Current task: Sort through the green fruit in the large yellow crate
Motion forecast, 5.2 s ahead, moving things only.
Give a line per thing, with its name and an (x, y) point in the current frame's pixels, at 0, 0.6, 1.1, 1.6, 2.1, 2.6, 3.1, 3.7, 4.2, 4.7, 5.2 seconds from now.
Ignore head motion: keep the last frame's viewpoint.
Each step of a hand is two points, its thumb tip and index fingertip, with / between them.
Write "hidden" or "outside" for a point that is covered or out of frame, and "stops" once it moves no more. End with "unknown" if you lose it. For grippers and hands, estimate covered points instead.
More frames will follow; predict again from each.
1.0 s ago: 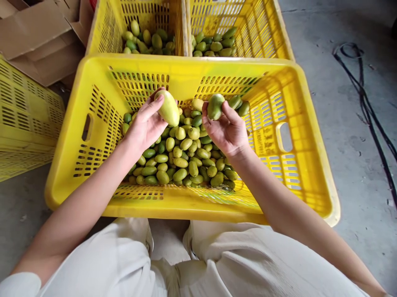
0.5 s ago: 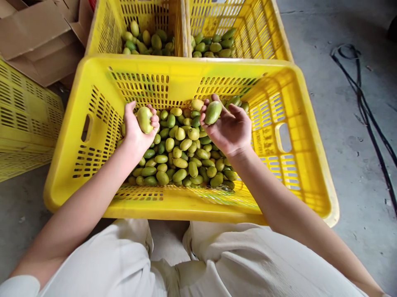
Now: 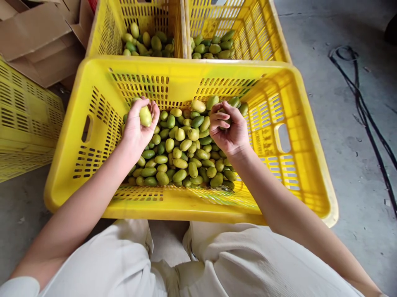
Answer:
large pale yellow-green oval fruit: (145, 116) (149, 111) (153, 106) (154, 117) (166, 109) (149, 126) (154, 111) (160, 109) (144, 117) (138, 107) (149, 113)
darker green oval fruit: (223, 120) (219, 115) (214, 113) (219, 116) (209, 112) (221, 121) (211, 113) (209, 115) (211, 118) (222, 104) (209, 111)
left hand: (147, 99)/(139, 90) (151, 90)/(147, 91) (139, 94)/(147, 86) (159, 96)/(155, 93) (162, 97)/(160, 94) (147, 105)/(145, 109) (157, 91)/(155, 97) (155, 97)/(160, 92) (145, 96)/(146, 104) (144, 97)/(138, 92) (146, 107)/(144, 99)
right hand: (222, 100)/(227, 105) (219, 100)/(220, 97) (229, 99)/(225, 95) (217, 100)/(219, 103) (217, 100)/(216, 100) (225, 103)/(224, 107) (213, 102)/(213, 100) (220, 99)/(211, 93) (214, 106)/(212, 101) (225, 97)/(230, 89) (213, 104)/(212, 98)

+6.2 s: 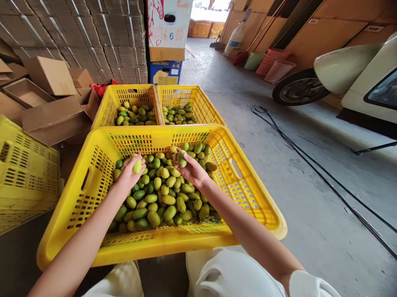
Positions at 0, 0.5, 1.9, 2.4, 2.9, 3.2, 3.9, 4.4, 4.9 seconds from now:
large pale yellow-green oval fruit: (137, 165) (148, 161) (142, 156) (139, 159) (142, 156) (132, 160) (138, 161) (135, 157) (137, 157)
left hand: (144, 155)/(138, 154) (145, 157)/(146, 151) (141, 149)/(140, 151) (134, 153)/(143, 150) (137, 146)/(138, 153) (127, 145)/(137, 150) (134, 155)/(138, 153) (131, 150)/(138, 150) (132, 149)/(134, 153)

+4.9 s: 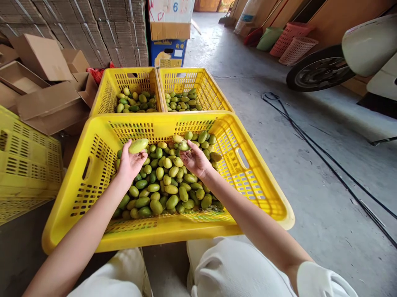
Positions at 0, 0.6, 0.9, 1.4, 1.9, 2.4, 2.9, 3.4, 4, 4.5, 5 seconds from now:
large pale yellow-green oval fruit: (138, 146) (137, 151) (139, 144) (132, 151) (145, 146) (132, 138) (134, 144) (130, 142) (131, 139) (134, 141) (139, 150)
darker green oval fruit: (184, 146) (186, 151) (183, 145) (191, 153) (190, 143) (196, 146) (204, 138) (200, 142) (213, 139) (202, 135) (196, 150)
left hand: (132, 138)/(135, 142) (131, 145)/(137, 143) (138, 137)/(137, 137) (131, 135)/(133, 143) (143, 141)/(146, 136) (126, 131)/(132, 137) (130, 134)/(132, 135) (122, 130)/(128, 135) (125, 136)/(130, 134) (131, 131)/(134, 139) (139, 139)/(137, 140)
right hand: (185, 139)/(186, 141) (184, 144)/(184, 142) (184, 140)/(186, 141) (188, 144)/(189, 140) (188, 135)/(191, 137) (196, 133)/(197, 139) (205, 125)/(204, 131) (200, 139)/(199, 133) (210, 126)/(209, 131) (202, 131)/(199, 131) (190, 137)/(190, 140)

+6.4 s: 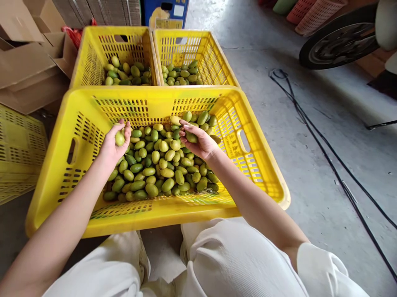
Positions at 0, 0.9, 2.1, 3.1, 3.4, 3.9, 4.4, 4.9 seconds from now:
large pale yellow-green oval fruit: (120, 138) (124, 136) (127, 122) (125, 114) (114, 113) (122, 120) (138, 122) (120, 120)
darker green oval fruit: (191, 137) (190, 127) (170, 113) (173, 116) (169, 110) (178, 114) (182, 114) (169, 114)
left hand: (126, 125)/(119, 121) (127, 124)/(123, 126) (125, 116)/(130, 109) (123, 105)/(127, 97) (106, 102)/(113, 90) (128, 105)/(124, 101) (134, 112)/(142, 107) (116, 106)/(125, 103)
right hand: (180, 127)/(184, 120) (186, 121)/(186, 119) (171, 107)/(166, 105) (157, 104)/(167, 103) (167, 102)/(161, 96) (167, 106)/(170, 102) (169, 108)/(172, 105) (165, 112)/(163, 102)

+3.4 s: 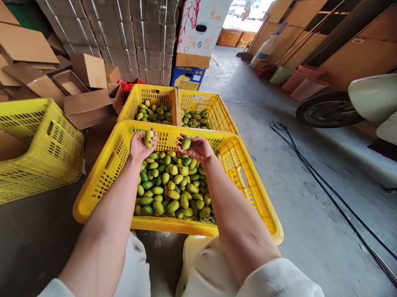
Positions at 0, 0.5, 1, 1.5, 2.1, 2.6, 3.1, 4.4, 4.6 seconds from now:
large pale yellow-green oval fruit: (149, 139) (153, 144) (162, 147) (151, 144) (145, 140) (147, 139) (151, 137) (152, 138) (154, 144)
darker green oval fruit: (186, 143) (193, 147) (195, 147) (186, 145) (186, 147) (192, 144) (193, 142) (189, 143) (194, 146)
left hand: (146, 131)/(152, 126) (159, 135)/(158, 133) (162, 141)/(168, 138) (151, 134)/(157, 134) (146, 130)/(151, 129) (141, 133)/(146, 127) (148, 130)/(154, 126) (151, 129)/(155, 127) (158, 130)/(160, 131)
right hand: (186, 138)/(182, 133) (186, 140)/(188, 138) (186, 142)/(189, 140) (183, 144)/(183, 137) (185, 146)/(182, 138) (189, 135)/(187, 135) (188, 133)/(186, 133) (185, 137)/(186, 135) (185, 137)/(191, 138)

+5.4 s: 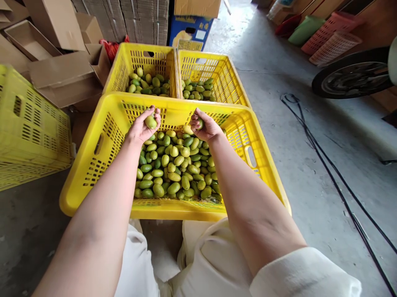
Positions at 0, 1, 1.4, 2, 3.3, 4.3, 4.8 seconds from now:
large pale yellow-green oval fruit: (150, 122) (156, 114) (152, 123) (141, 135) hidden hidden hidden
darker green oval fruit: (200, 123) (188, 118) (188, 130) (202, 85) hidden hidden hidden
left hand: (154, 107)/(154, 104) (150, 108)/(155, 102) (156, 114)/(156, 114) (141, 128)/(137, 128) (113, 60)/(128, 63) (148, 133)/(143, 129) (154, 136)/(150, 132)
right hand: (191, 107)/(197, 112) (188, 115)/(188, 109) (176, 126)/(181, 130) (224, 87)/(204, 86) (191, 125)/(190, 129) (209, 149)/(209, 147) (199, 165)/(200, 164)

